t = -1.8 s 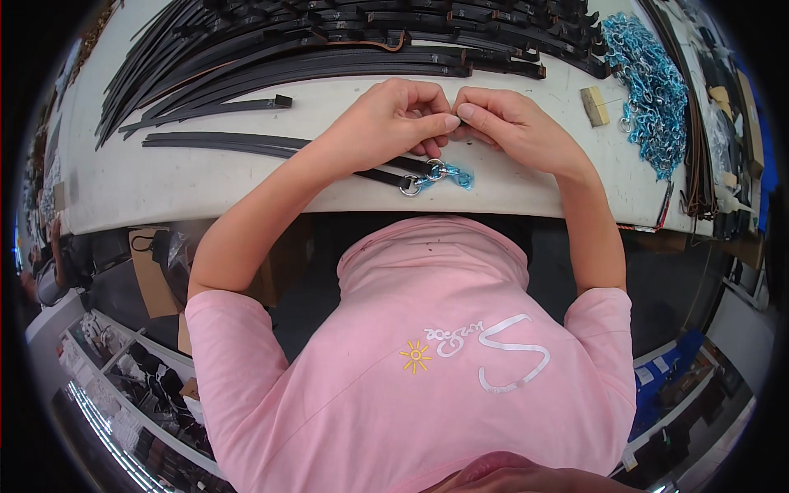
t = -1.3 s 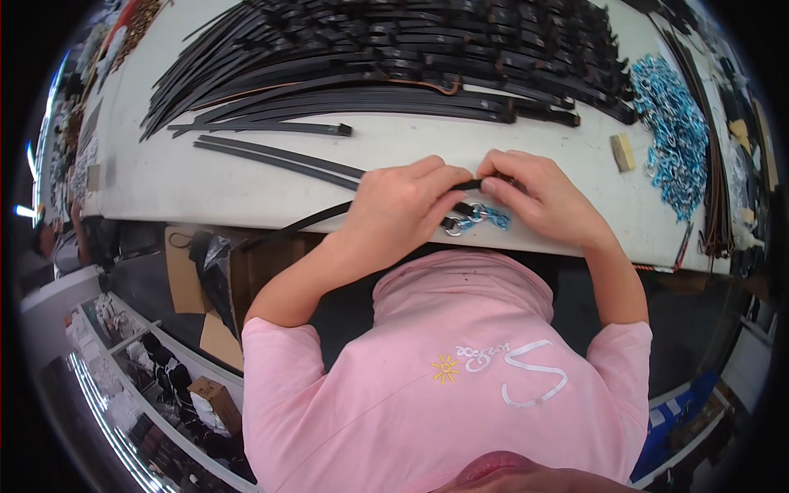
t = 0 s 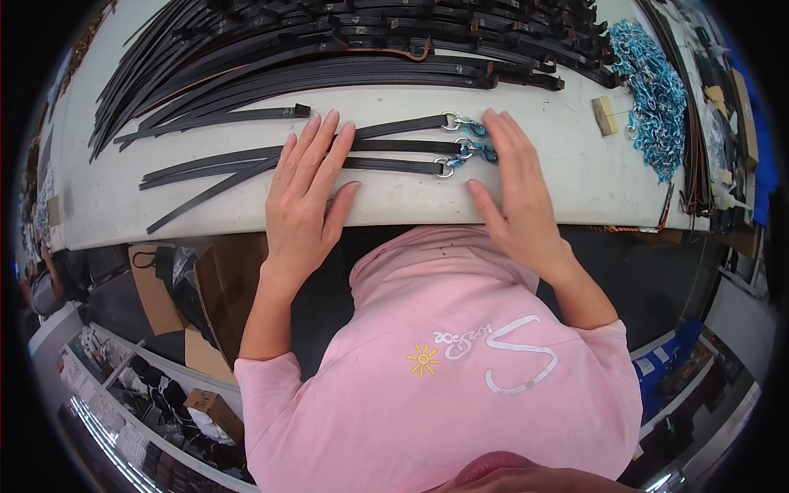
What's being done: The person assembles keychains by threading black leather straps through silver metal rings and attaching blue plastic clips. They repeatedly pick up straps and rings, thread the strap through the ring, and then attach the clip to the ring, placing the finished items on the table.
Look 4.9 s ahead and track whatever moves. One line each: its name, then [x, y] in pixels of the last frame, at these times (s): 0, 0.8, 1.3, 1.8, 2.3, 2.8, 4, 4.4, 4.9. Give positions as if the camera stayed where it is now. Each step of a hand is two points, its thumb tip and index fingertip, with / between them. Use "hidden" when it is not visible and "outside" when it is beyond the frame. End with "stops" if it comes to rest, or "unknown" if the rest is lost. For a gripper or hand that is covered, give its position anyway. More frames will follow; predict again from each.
black leather strap with ring and blue clip: [362, 132] [356, 138] [344, 139] [353, 138] [289, 148] stops
black leather strap with folded end: hidden hidden hidden hidden hidden hidden [375, 144] [353, 135] [340, 111]
blue clip with silver ring: hidden hidden hidden hidden hidden hidden hidden [667, 130] [531, 142]
left hand: [341, 176]/[351, 126] [335, 167]/[347, 130] [352, 149]/[356, 133] [356, 148]/[361, 131] [373, 130]/[383, 106] [484, 49]/[495, 39] [362, 148]/[386, 119] [369, 143]/[387, 105] [380, 91]/[399, 92]
right hand: [481, 175]/[488, 119] [465, 149]/[454, 129] [463, 147]/[458, 130] [461, 143]/[456, 127] [498, 113]/[499, 101] [565, 68]/[570, 62] [635, 141]/[637, 126] [669, 132]/[672, 123] [539, 117]/[520, 111]

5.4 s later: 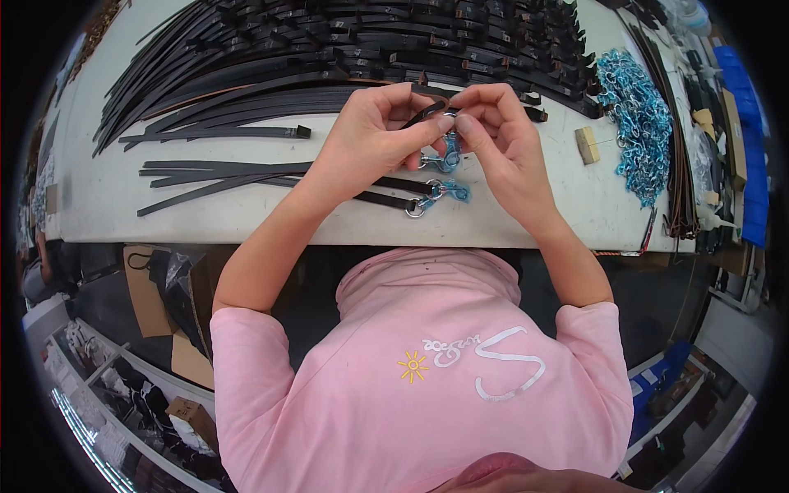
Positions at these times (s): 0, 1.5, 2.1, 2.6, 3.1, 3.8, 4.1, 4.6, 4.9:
black leather strap with folded end: [413, 121] [407, 139] [328, 149] [327, 147] [330, 152] [336, 161] [345, 165] [364, 168] [337, 172]
blue clip with silver ring: [451, 141] [468, 142] [482, 139] [465, 150] [476, 151] [476, 171] [480, 179] [502, 185] [496, 178]
left hand: [449, 126]/[447, 121] [450, 138]/[452, 132] [431, 148]/[447, 124] [429, 150]/[446, 128] [445, 170]/[458, 138] [447, 189]/[460, 154] [453, 197]/[468, 162] [464, 209]/[482, 173] [443, 192]/[454, 173]
right hand: [461, 123]/[456, 101] [470, 151]/[469, 127] [490, 147]/[490, 128] [472, 159]/[466, 143] [479, 158]/[479, 140] [486, 171]/[482, 155] [490, 181]/[483, 162] [478, 196]/[463, 196] [478, 189]/[467, 190]

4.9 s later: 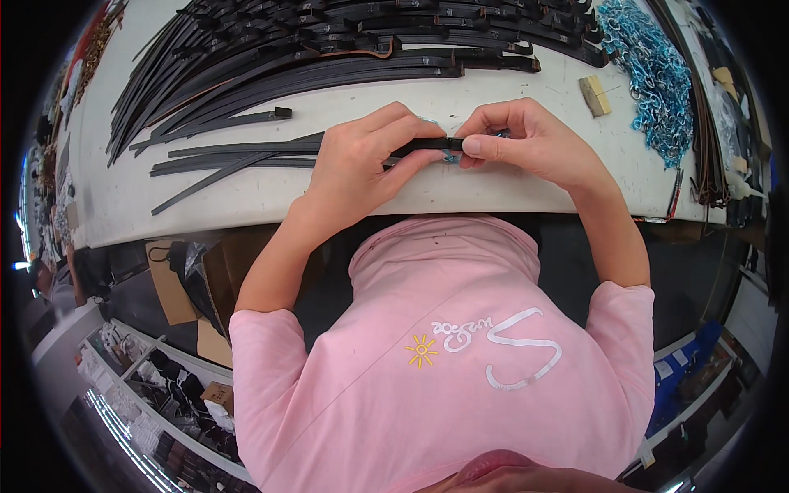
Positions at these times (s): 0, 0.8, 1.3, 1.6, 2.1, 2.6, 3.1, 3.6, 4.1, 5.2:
black leather strap with folded end: [314, 147] [320, 141] [322, 141] [323, 141] [324, 142] [320, 143] [325, 141] [320, 140] [320, 140] [327, 116]
blue clip with silver ring: [486, 134] [488, 129] [486, 128] [492, 127] [480, 132] [478, 129] [477, 128] [477, 125] [481, 122] [486, 104]
left hand: [429, 155]/[437, 134] [431, 149]/[435, 128] [438, 148]/[439, 129] [442, 147]/[443, 128] [437, 151]/[438, 132] [431, 147]/[433, 127] [433, 145]/[437, 126] [433, 144]/[435, 123] [434, 142]/[434, 122] [439, 123]/[441, 104]
right hand: [464, 148]/[457, 150] [455, 141]/[457, 147] [454, 142]/[457, 149] [460, 138]/[455, 140] [459, 141]/[455, 141] [455, 134]/[453, 139] [455, 134]/[454, 139] [459, 130]/[455, 135] [456, 128]/[454, 131] [465, 110]/[463, 115]

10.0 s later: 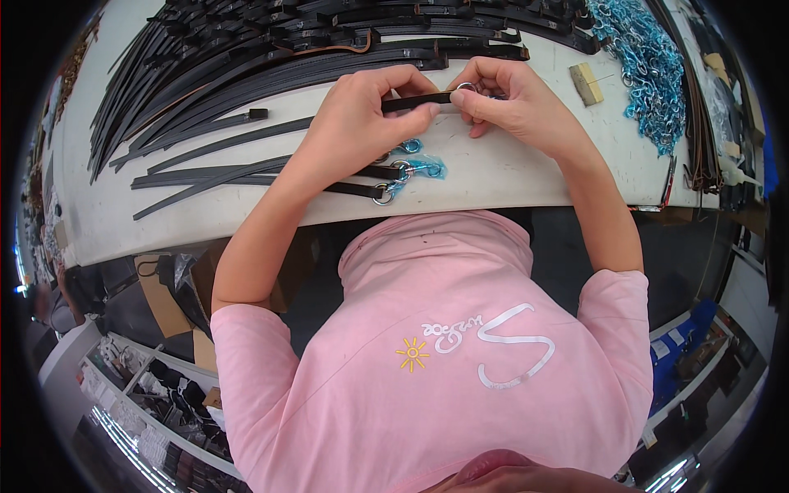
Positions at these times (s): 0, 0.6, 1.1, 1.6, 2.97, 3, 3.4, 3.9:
black leather strap with folded end: [303, 123] [305, 118] [305, 122] [295, 130] [301, 131] [300, 132] [297, 130] [277, 137]
blue clip with silver ring: [478, 91] [479, 98] [479, 96] [477, 97] [472, 111] [472, 111] [466, 111] hidden
left hand: [435, 111]/[430, 98] [430, 116]/[430, 99] [430, 114]/[428, 94] [446, 103]/[437, 115] [424, 133]/[419, 115] [422, 134]/[417, 116] [417, 133]/[412, 119] [437, 116]/[421, 126]
right hand: [451, 95]/[451, 100] [451, 104]/[456, 107] [454, 106]/[456, 108] [452, 104]/[455, 105] [437, 118]/[451, 128] [436, 120]/[450, 129] [439, 121]/[446, 133] [448, 111]/[448, 126]

